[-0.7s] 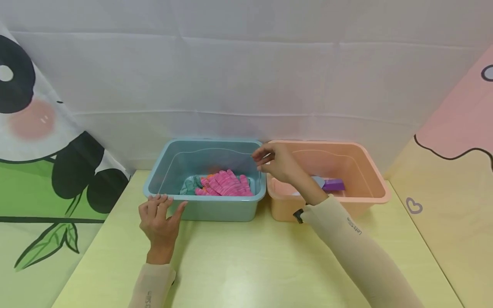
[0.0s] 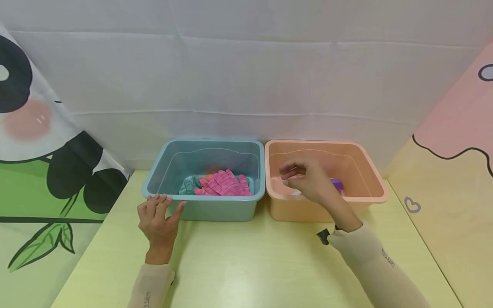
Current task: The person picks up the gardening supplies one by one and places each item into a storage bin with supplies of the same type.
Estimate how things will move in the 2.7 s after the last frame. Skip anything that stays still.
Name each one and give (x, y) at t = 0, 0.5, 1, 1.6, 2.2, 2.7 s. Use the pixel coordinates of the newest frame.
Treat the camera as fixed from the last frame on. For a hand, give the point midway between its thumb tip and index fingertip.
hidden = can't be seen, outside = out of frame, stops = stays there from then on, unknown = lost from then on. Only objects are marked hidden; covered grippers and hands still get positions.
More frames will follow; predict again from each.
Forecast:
right hand: (275, 176) (305, 186) (329, 194) (352, 202) (369, 212) (376, 221)

